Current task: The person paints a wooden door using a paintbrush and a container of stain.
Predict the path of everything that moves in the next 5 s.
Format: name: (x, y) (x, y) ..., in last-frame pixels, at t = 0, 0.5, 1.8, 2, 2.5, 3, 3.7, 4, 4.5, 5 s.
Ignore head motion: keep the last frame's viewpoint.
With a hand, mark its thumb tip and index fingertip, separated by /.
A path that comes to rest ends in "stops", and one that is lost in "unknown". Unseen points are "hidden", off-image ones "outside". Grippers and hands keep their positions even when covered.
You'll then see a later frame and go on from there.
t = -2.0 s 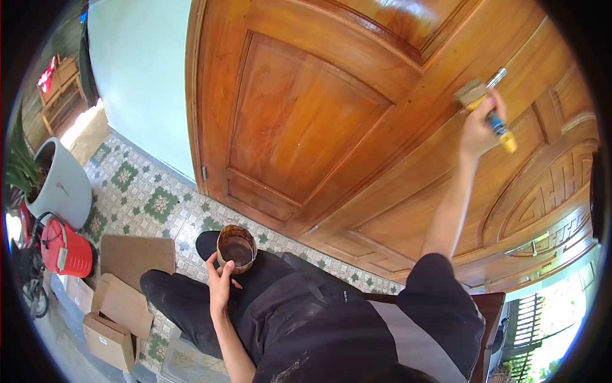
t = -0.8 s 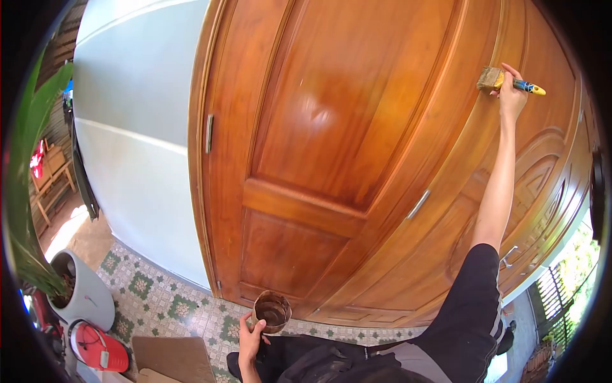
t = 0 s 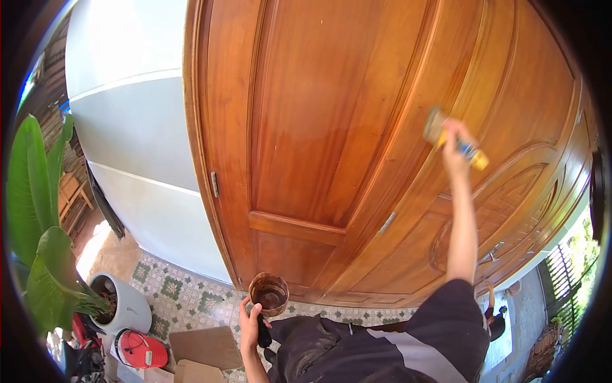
yellow-handled paintbrush: (454, 141) (474, 88) (473, 70) (443, 104) (361, 247) (425, 35) (304, 222) (326, 124) (348, 90) (315, 163)
round brown stain container: (269, 294) (264, 295) (288, 294) (286, 296) (273, 297) (273, 297) (256, 300) (252, 302) (256, 295) (245, 297)
left hand: (258, 304)/(251, 297) (252, 305)/(248, 299) (275, 303)/(270, 295) (272, 306)/(268, 298) (262, 308)/(255, 299) (262, 308)/(256, 300) (245, 312)/(239, 304) (243, 315)/(236, 307) (247, 308)/(240, 301) (238, 313)/(229, 305)
right hand: (450, 127)/(445, 126) (467, 76)/(463, 68) (460, 66)/(458, 52) (437, 87)/(439, 74) (356, 243)/(350, 238) (406, 16)/(406, 10) (292, 207)/(297, 209) (317, 96)/(327, 115) (346, 61)/(344, 77) (305, 144)/(309, 163)

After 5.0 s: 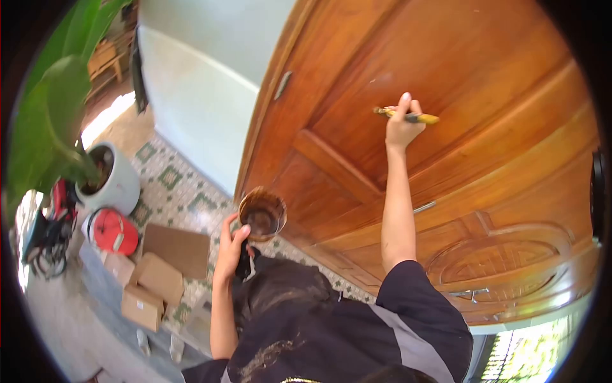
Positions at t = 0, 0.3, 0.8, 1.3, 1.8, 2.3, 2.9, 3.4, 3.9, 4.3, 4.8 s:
yellow-handled paintbrush: (405, 116) (313, 194) (281, 209) (287, 204) (320, 185) (315, 184) (305, 190) (312, 175) (486, 48) (315, 155) outside
round brown stain container: (262, 214) (256, 210) (255, 205) (267, 203) (287, 201) (283, 202) (276, 204) (270, 206) (244, 217) (245, 205) (241, 207)
left hand: (248, 227)/(239, 215) (244, 225)/(231, 212) (253, 221)/(232, 203) (268, 217)/(248, 200) (277, 213)/(259, 198) (276, 214)/(255, 197) (275, 215)/(254, 199) (263, 217)/(245, 205) (238, 225)/(223, 219) (236, 214)/(222, 207) (233, 218)/(219, 210)
right hand: (407, 94)/(399, 113) (286, 170)/(296, 187) (258, 197)/(277, 203) (269, 192)/(286, 199) (314, 162)/(309, 180) (304, 165)/(302, 183) (285, 177)/(291, 192) (294, 163)/(303, 173) (482, 25)/(478, 40) (301, 146)/(313, 150) outside

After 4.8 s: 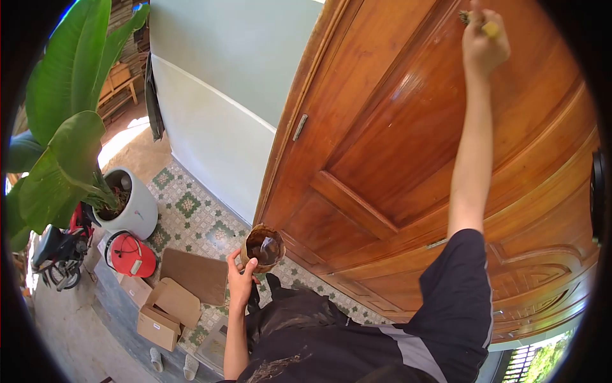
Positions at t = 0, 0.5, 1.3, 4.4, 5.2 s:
yellow-handled paintbrush: (479, 24) (338, 198) (449, 148) hidden (413, 207)
round brown stain container: (262, 249) (242, 268) (263, 277) hidden (303, 287)
left hand: (254, 260)/(240, 250) (232, 279)/(221, 270) (248, 286)/(244, 276) unknown
right hand: (469, 6)/(473, 17) (332, 189)/(339, 192) (451, 117)/(456, 138) unknown

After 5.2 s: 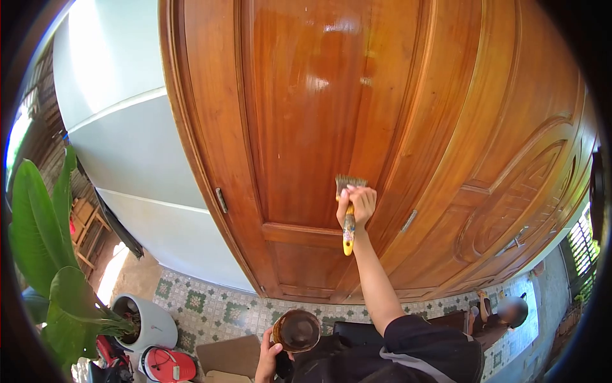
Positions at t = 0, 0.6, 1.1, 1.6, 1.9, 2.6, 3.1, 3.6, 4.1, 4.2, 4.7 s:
yellow-handled paintbrush: (350, 211) (376, 189) (386, 26) (363, 75) (348, 105) (335, 210) (360, 206) (279, 214) (246, 242) (253, 247) (275, 255)
round brown stain container: (296, 331) (299, 340) (293, 320) (298, 316) (306, 319) (288, 329) (264, 319) (239, 264) (249, 258) (251, 259) (266, 255)
left hand: (280, 344)/(282, 329) (278, 349)/(283, 333) (274, 326)/(277, 307) (279, 322)/(284, 305) (286, 325)/(290, 311) (270, 340)/(271, 324) (247, 325)/(250, 316) (221, 276)/(223, 268) (234, 267)/(232, 258) (237, 266)/(235, 259) (249, 263)/(248, 251)
right hand: (347, 189)/(348, 198) (366, 170)/(376, 182) (372, 2)/(391, 15) outside (347, 75)/(354, 87) (335, 190)/(337, 201) (356, 189)/(364, 194) (273, 212)/(287, 203) (238, 255)/(252, 237) (241, 262)/(256, 246) (267, 263)/(274, 258)

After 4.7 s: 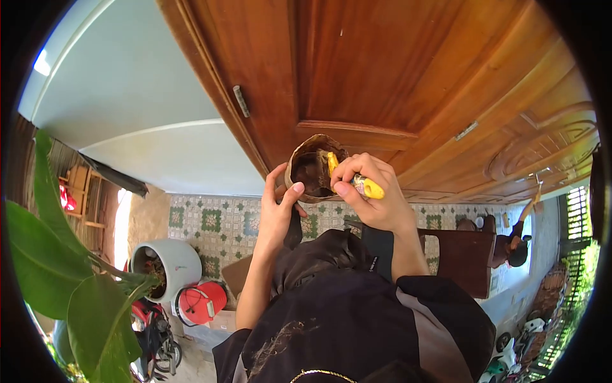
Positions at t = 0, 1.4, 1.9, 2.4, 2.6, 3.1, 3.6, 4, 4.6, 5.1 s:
yellow-handled paintbrush: (348, 175) (237, 29) (225, 87) hidden outside (258, 125) hidden (291, 80) (289, 138) (263, 43)
round brown stain container: (317, 169) (288, 210) (289, 217) (276, 221) (275, 227) (258, 240) (270, 233) (270, 232) (270, 243) (273, 239)
left hand: (299, 184)/(289, 166) (272, 221)/(268, 209) (273, 230)/(268, 216) (261, 237)/(256, 223) (262, 243)/(257, 230) (247, 256)/(243, 244) (257, 248)/(254, 238) (257, 247)/(256, 237) (256, 255)/(256, 247) (260, 253)/(259, 245)
right hand: (337, 187)/(347, 180) (227, 29)/(246, 23) (225, 100)/(221, 102) unknown

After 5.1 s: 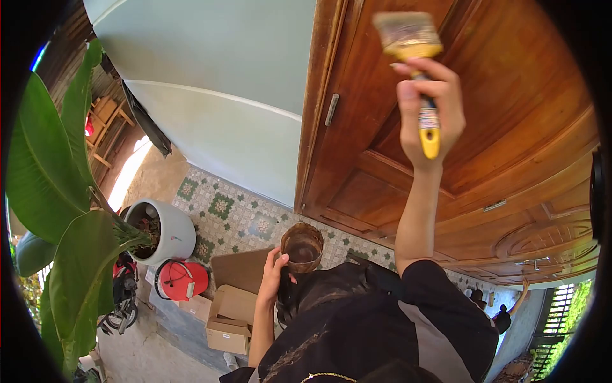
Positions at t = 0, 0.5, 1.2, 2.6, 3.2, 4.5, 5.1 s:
yellow-handled paintbrush: (419, 81) (371, 173) (326, 189) (313, 133) (336, 108) (362, 284) (358, 237)
round brown stain container: (301, 247) (300, 248) (290, 250) (280, 246) (273, 254) (320, 304) (329, 258)
left hand: (286, 256)/(283, 247) (285, 256)/(280, 247) (274, 258)/(273, 248) (264, 258)/(265, 249) (257, 268)/(257, 258) (310, 317)/(304, 305) (323, 269)/(319, 261)
right hand: (401, 81)/(409, 86) (363, 178)/(373, 180) (317, 197)/(325, 197) (298, 145)/(310, 148) (323, 116)/(332, 123) (362, 291)/(359, 286) (353, 246)/(356, 241)

